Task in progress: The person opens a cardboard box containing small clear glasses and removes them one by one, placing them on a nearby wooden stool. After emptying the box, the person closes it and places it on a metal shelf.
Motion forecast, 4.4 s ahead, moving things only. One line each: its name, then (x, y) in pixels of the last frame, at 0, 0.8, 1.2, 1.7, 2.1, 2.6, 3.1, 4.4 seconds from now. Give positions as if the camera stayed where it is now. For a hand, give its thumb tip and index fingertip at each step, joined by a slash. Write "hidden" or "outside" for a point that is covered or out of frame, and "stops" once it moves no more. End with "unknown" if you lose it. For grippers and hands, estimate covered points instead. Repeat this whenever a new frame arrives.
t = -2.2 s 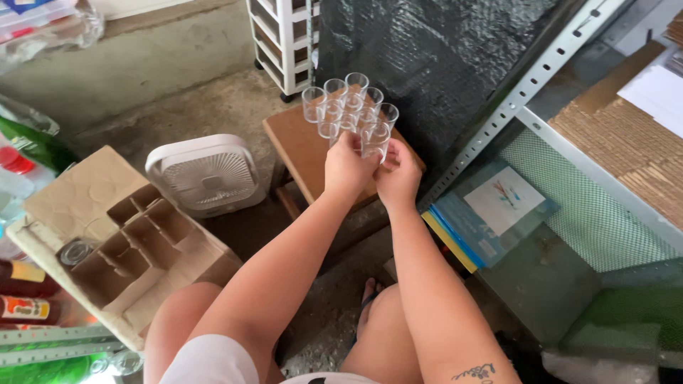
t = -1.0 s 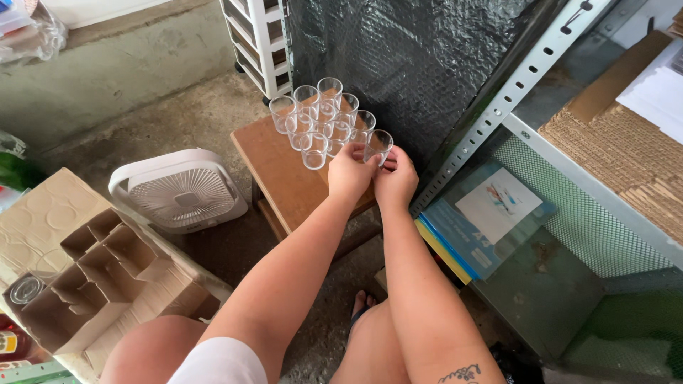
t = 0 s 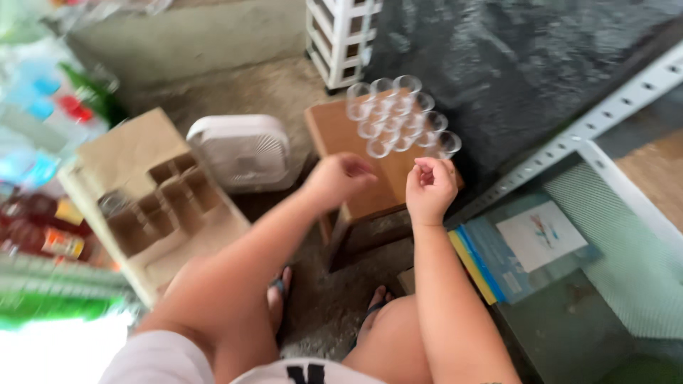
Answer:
small clear glass: hidden hidden hidden (141, 194) (135, 186) (135, 157) (285, 143) (418, 152)
left hand: (372, 180)/(371, 172) (106, 199)/(92, 192) (120, 200)/(109, 186) (133, 203)/(127, 186) (129, 199)/(116, 178) (131, 173)/(110, 151) (277, 157)/(266, 128) (415, 162)/(403, 152)
right hand: (420, 167)/(417, 162) (183, 185)/(173, 178) (146, 197)/(136, 182) (144, 194)/(135, 175) (137, 191)/(126, 170) (129, 175)/(121, 137) (276, 163)/(288, 122) (410, 161)/(428, 154)

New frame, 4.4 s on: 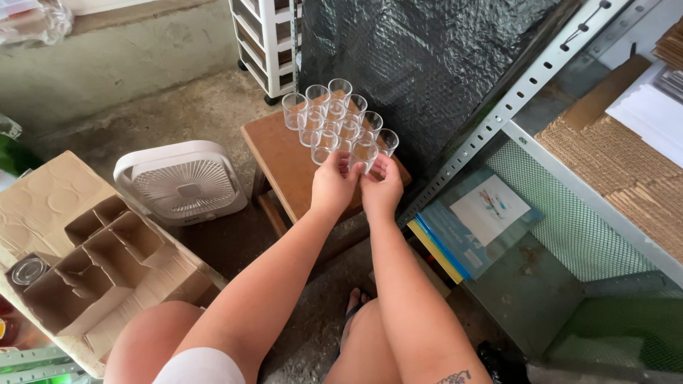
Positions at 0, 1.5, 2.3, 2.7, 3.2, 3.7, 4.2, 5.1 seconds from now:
small clear glass: (28, 271) (28, 271) (28, 271) (28, 271) (28, 271) (20, 271) (20, 267) outside
left hand: (361, 166)/(348, 157) (360, 166)/(349, 157) (181, 215)/(178, 203) (19, 278)/(13, 276) (8, 290)/outside (12, 287)/(1, 275) (16, 283)/outside outside
right hand: (357, 166)/(373, 156) (360, 170)/(377, 161) (292, 195)/(288, 195) (115, 237)/(103, 238) (40, 283)/(26, 272) (39, 269)/(27, 256) (31, 276)/(24, 255) outside

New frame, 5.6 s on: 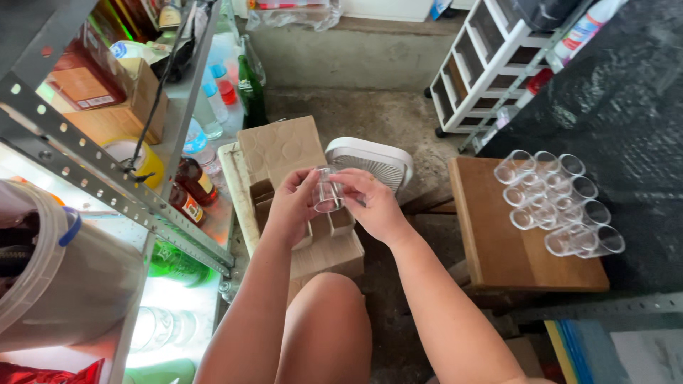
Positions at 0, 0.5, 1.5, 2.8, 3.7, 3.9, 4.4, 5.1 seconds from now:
small clear glass: (326, 190) (426, 225) (554, 238) (554, 236) (539, 238) stops
left hand: (316, 170)/(318, 171) (435, 196)/(417, 203) (546, 249)/(542, 228) (552, 246)/(541, 230) (446, 237)/(445, 226) (317, 223)/(311, 215) (269, 288)/(263, 294) (273, 274)/(261, 261)
right hand: (343, 199)/(332, 176) (427, 241)/(441, 208) (540, 243)/(567, 244) (549, 244)/(570, 246) (548, 254)/(552, 257) (480, 254)/(484, 258) (357, 282)/(368, 262) (366, 240)/(369, 226)

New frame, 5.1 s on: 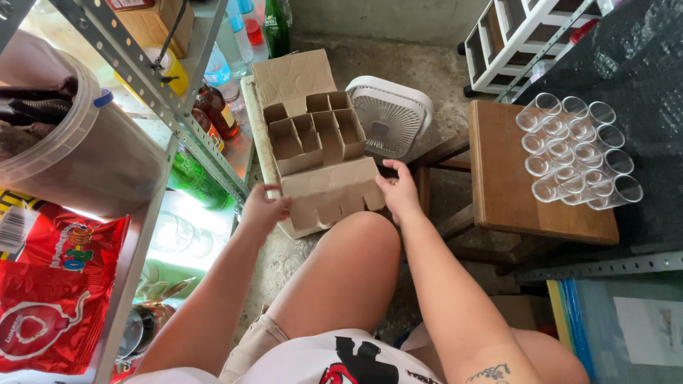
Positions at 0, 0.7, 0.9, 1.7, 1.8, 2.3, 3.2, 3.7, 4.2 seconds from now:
left hand: (288, 197)/(278, 187) (279, 169)/(274, 165) (284, 159)/(258, 128) (304, 151)/(298, 142) (304, 150)/(297, 140) (297, 140)/(302, 135) (318, 137)/(308, 149) (316, 135)/(310, 149) (299, 143)/(303, 140)
right hand: (378, 177)/(383, 165) (368, 151)/(366, 149) (368, 148)/(372, 134) (349, 146)/(352, 139) (350, 146)/(353, 138) (354, 146)/(356, 139) (350, 141)/(352, 137) (329, 147)/(328, 142) (321, 156)/(315, 144)

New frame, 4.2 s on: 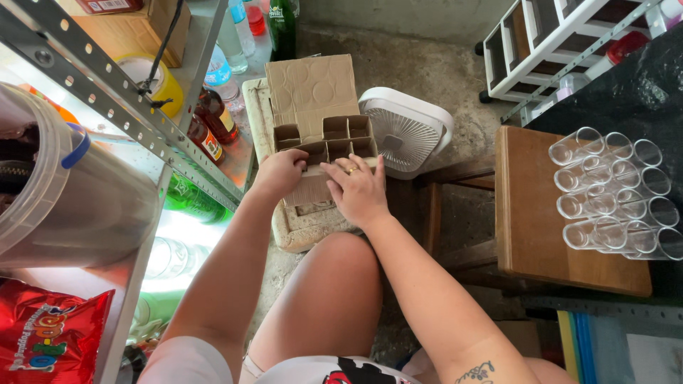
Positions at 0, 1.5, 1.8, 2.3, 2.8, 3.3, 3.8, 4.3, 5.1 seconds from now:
cardboard box with dividers: (326, 155) (322, 155) (325, 155) (325, 153) (332, 175) (332, 175) (332, 173) stops
left hand: (303, 160)/(307, 156) (310, 151)/(305, 165) (310, 160)/(309, 149) (292, 157)/(272, 140) (288, 132)/(270, 131) (284, 133)/(286, 137) (303, 182)/(301, 168) (318, 230)/(301, 171) (312, 218)/(298, 173)
right hand: (329, 182)/(322, 168) (315, 169)/(318, 171) (323, 161)/(325, 155) (373, 158)/(375, 151) (383, 173)/(383, 161) (383, 177)/(385, 163) (382, 179)/(389, 154) (368, 214)/(375, 166) (363, 209)/(377, 166)

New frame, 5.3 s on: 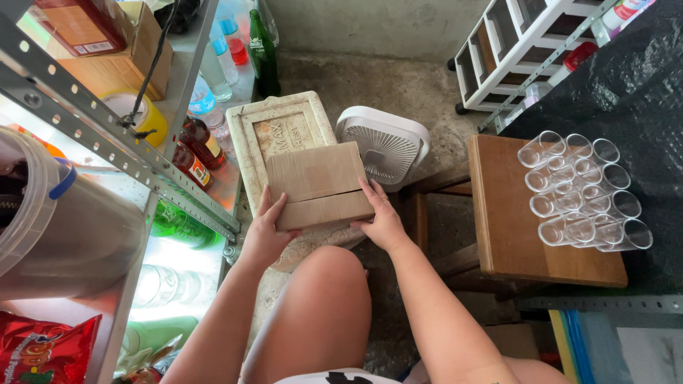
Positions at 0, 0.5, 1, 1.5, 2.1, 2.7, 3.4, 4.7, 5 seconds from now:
cardboard box with dividers: (318, 186) (322, 188) (321, 188) (325, 172) (495, 190) outside hidden hidden hidden
left hand: (300, 236)/(284, 196) (329, 191)/(308, 148) (304, 220)/(287, 193) (299, 221)/(281, 184) (422, 226)/(422, 169) outside unknown
right hand: (352, 226)/(360, 179) (351, 227)/(359, 180) (350, 226)/(360, 185) (363, 212)/(370, 173) (525, 263)/(559, 212) unknown

